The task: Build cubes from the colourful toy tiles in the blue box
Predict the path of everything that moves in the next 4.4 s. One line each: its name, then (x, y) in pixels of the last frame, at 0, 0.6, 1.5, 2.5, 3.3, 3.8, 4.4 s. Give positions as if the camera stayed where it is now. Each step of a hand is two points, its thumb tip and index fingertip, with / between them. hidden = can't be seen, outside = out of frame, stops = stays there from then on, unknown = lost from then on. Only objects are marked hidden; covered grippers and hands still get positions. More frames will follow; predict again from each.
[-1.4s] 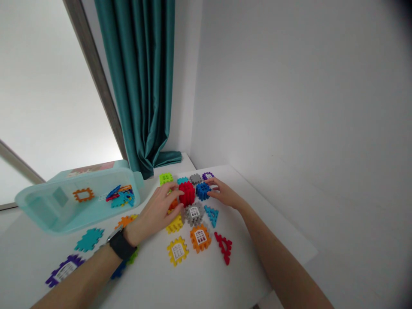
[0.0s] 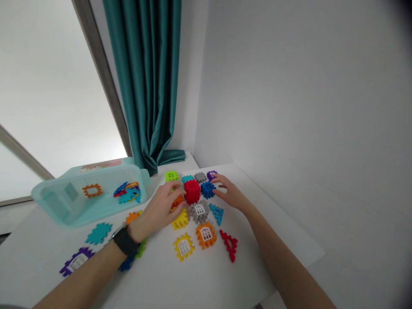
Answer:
teal square toy tile: (100, 233) (100, 233) (100, 233) (97, 237) (96, 238) (118, 243) (104, 237)
left hand: (182, 202)/(187, 196) (151, 215)/(156, 210) (94, 245)/(102, 234) (98, 244)/(104, 229) (81, 237)/(87, 225) (102, 260)/(105, 239) (93, 254)/(92, 234)
right hand: (213, 191)/(210, 184) (176, 212)/(164, 205) (121, 238)/(115, 228) (125, 238)/(122, 232) (111, 241)/(108, 239) (113, 231)/(117, 239) (115, 243)/(105, 227)

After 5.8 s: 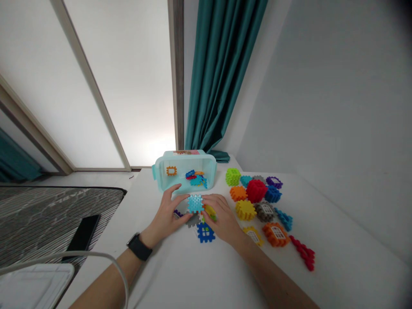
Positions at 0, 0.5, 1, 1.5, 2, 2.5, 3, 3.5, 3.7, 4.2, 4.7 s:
teal square toy tile: (195, 203) (195, 203) (196, 203) (198, 206) (201, 215) (196, 204) stops
left hand: (190, 214)/(190, 197) (190, 213)/(189, 198) (190, 212)/(188, 198) (191, 214)/(191, 204) (194, 224)/(197, 205) (191, 214)/(189, 197) (192, 214)/(189, 197) (191, 214)/(190, 197) (191, 214)/(190, 197) (190, 207)/(192, 212) (189, 205)/(189, 214)

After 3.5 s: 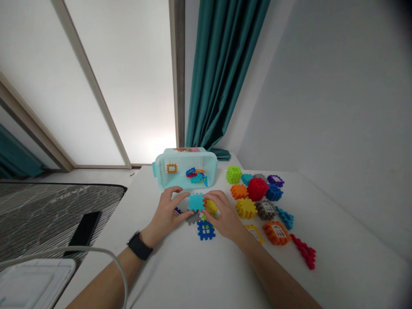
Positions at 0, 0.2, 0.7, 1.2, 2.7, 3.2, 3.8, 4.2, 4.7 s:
teal square toy tile: (196, 202) (196, 202) (198, 204) (197, 203) (200, 208) (197, 205) (199, 206) (212, 202) (247, 184)
left hand: (191, 211)/(190, 195) (191, 211)/(190, 195) (190, 205)/(192, 209) (190, 203)/(190, 212) (196, 223)/(197, 202) (194, 217)/(193, 198) (196, 217)/(194, 200) (208, 213)/(206, 197) (243, 195)/(240, 182)
right hand: (205, 210)/(202, 197) (205, 210)/(202, 197) (204, 206)/(202, 206) (204, 203)/(200, 207) (209, 208)/(204, 208) (210, 209)/(203, 204) (203, 215)/(198, 201) (218, 212)/(211, 197) (252, 195)/(246, 182)

